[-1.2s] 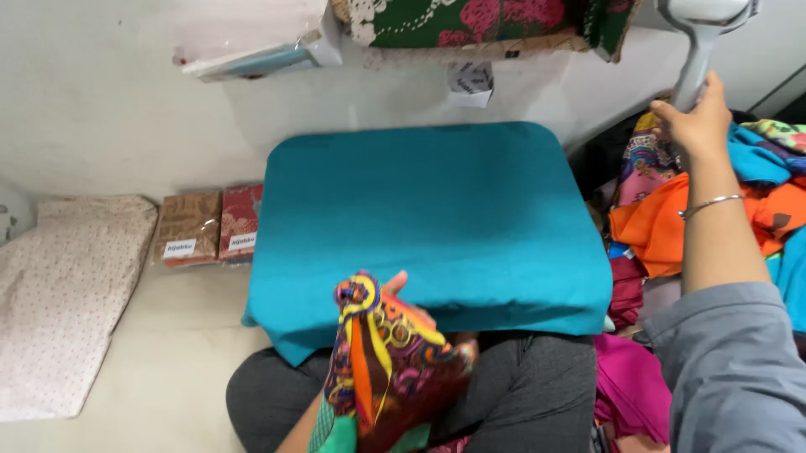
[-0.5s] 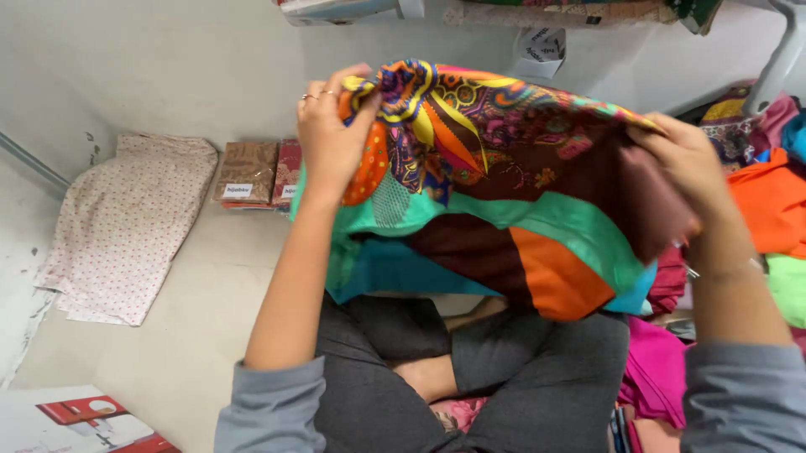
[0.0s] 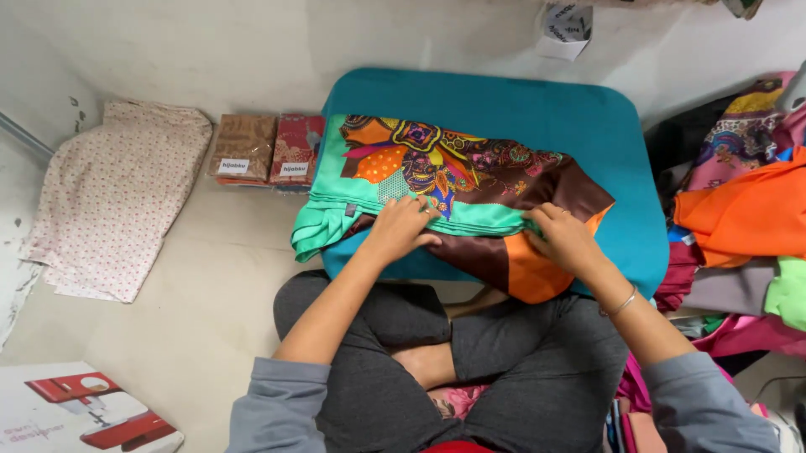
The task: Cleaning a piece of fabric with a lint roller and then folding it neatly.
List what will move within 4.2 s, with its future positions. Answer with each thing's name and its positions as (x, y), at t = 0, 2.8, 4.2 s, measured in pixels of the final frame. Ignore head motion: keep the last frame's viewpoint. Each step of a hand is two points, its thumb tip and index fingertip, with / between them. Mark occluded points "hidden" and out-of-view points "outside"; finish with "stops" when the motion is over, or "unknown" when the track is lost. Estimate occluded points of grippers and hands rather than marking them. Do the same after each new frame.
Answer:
orange, brown and green satin scarf: (453, 201) (490, 191) (467, 79)
left hand: (438, 242)/(438, 216) (277, 21)/(274, 24) (328, 249)/(303, 242)
right hand: (530, 240)/(527, 220) (801, 60)/(750, 83) (612, 293)/(639, 293)

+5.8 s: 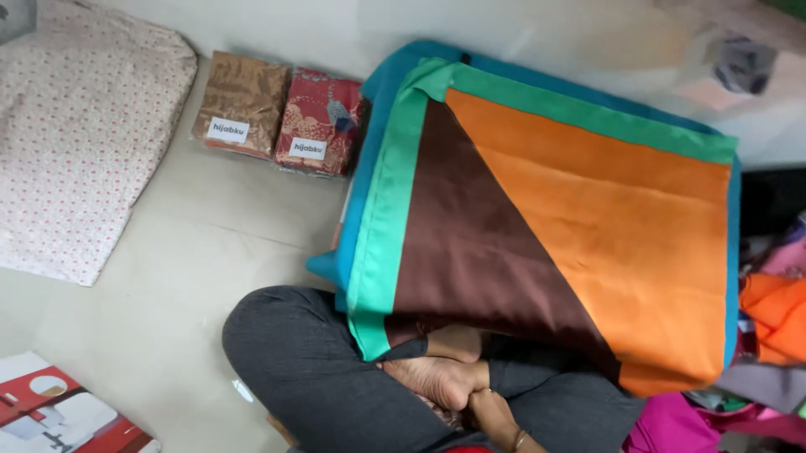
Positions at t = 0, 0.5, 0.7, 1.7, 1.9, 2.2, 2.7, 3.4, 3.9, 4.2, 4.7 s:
gray-handled lint roller: hidden outside outside (567, 143) (581, 189) (581, 138) (593, 191) (468, 188) (384, 148) (414, 167) (379, 147)
right hand: (470, 410)/(471, 405) outside (797, 93)/outside (571, 186)/(582, 158) (583, 230)/(598, 202) (581, 175)/(593, 153) (594, 231)/(610, 202) (500, 225)/(494, 192) (421, 179)/(410, 152) (449, 195)/(438, 169) (408, 176)/(404, 151)

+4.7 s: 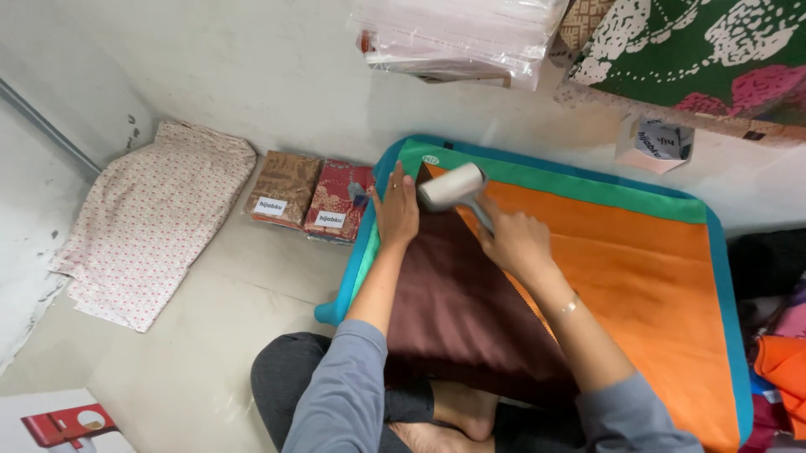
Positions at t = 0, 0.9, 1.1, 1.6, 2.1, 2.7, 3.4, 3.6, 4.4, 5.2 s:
gray-handled lint roller: (461, 196) (488, 207) (486, 177) (518, 180) (555, 196) (603, 198) (661, 220) (667, 266) (678, 317) (603, 282)
left hand: (409, 177)/(401, 163) (443, 195)/(430, 172) (443, 196)/(428, 173) (444, 196)/(427, 169) (444, 197)/(425, 171) (444, 196)/(425, 171) (443, 196)/(425, 170) (443, 195)/(425, 169) (445, 225)/(422, 191) (388, 251)/(380, 225)
right hand: (481, 228)/(481, 202) (490, 237)/(501, 229) (488, 212)/(501, 214) (521, 220)/(531, 205) (555, 233)/(568, 214) (601, 238)/(617, 216) (657, 259)/(674, 239) (660, 305)/(680, 291) (712, 371)/(722, 328) (655, 311)/(638, 276)

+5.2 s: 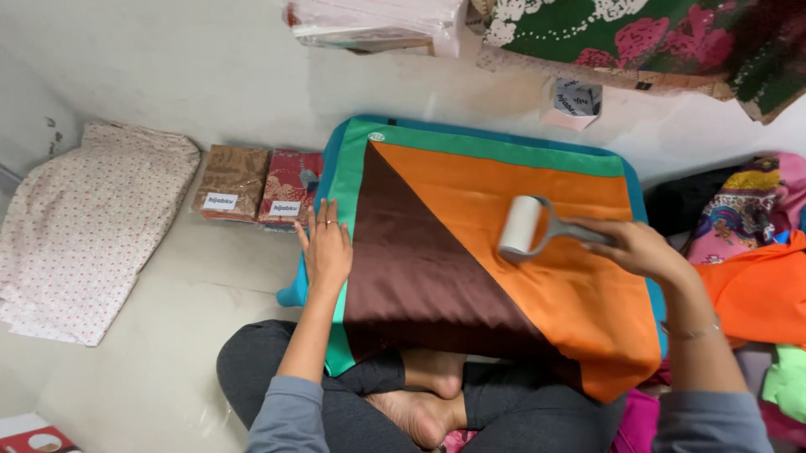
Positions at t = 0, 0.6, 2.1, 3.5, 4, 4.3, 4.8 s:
gray-handled lint roller: (542, 229) (363, 187) (504, 254) (540, 246) (592, 168) (595, 248) (613, 174)
left hand: (345, 225)/(335, 201) (325, 229)/(319, 202) (381, 238)/(360, 202) (378, 234)/(359, 202) stops
right hand: (586, 247)/(570, 219) (402, 199)/(381, 177) (533, 285)/(526, 254) (548, 283)/(557, 260) (597, 197)/(603, 195) (602, 280)/(612, 268) (611, 206)/(630, 195)

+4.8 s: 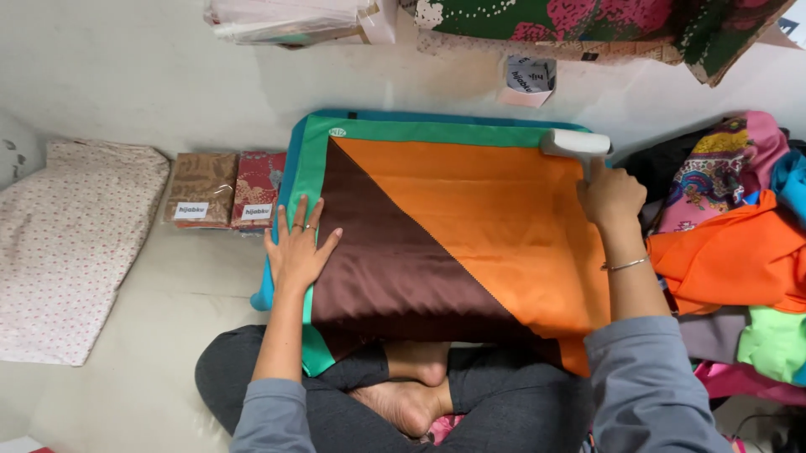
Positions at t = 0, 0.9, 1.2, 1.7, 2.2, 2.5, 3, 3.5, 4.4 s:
gray-handled lint roller: (581, 151) (604, 280) (470, 263) (350, 273) (528, 278) (498, 211) (561, 235) (573, 229) (582, 195)
left hand: (339, 232)/(321, 200) (396, 264)/(377, 226) (325, 259)/(309, 231) (308, 268)/(297, 231) (354, 279)/(331, 238) stops
right hand: (580, 184)/(600, 171) (656, 305)/(634, 270) (514, 266)/(491, 250) (394, 283)/(369, 263) (554, 324)/(549, 286) (510, 253)/(513, 220) (568, 270)/(577, 241) (572, 267)/(587, 239) (583, 228)/(597, 205)

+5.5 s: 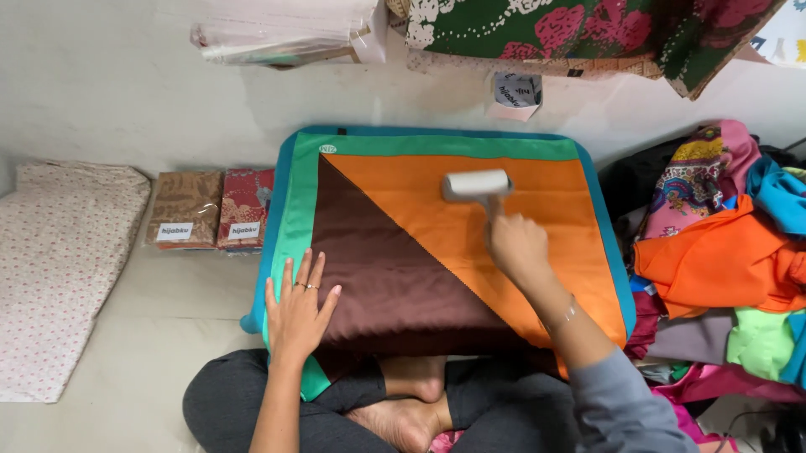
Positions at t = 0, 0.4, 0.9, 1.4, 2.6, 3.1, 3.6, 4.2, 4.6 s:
orange, brown and green satin scarf: (443, 245) (443, 245) (443, 245) (443, 245) (443, 245) (454, 247) (442, 255) (455, 263) (471, 289)
gray-handled lint roller: (482, 194) (511, 157) (376, 258) (549, 257) outside (759, 97) stops
left hand: (337, 289)/(322, 255) (336, 289)/(320, 254) (330, 285)/(313, 251) (334, 284)/(314, 250) (282, 295)/(272, 272) (365, 165)/(367, 143) (342, 159)/(337, 141) (277, 193)/(289, 176) (161, 337)/(185, 297)
right hand: (488, 224)/(495, 203) (526, 191)/(525, 165) (416, 281)/(394, 256) (563, 297)/(563, 265) (776, 79)/outside (688, 165)/(673, 167) (563, 164)/(568, 164) (634, 216)/(643, 206) unknown

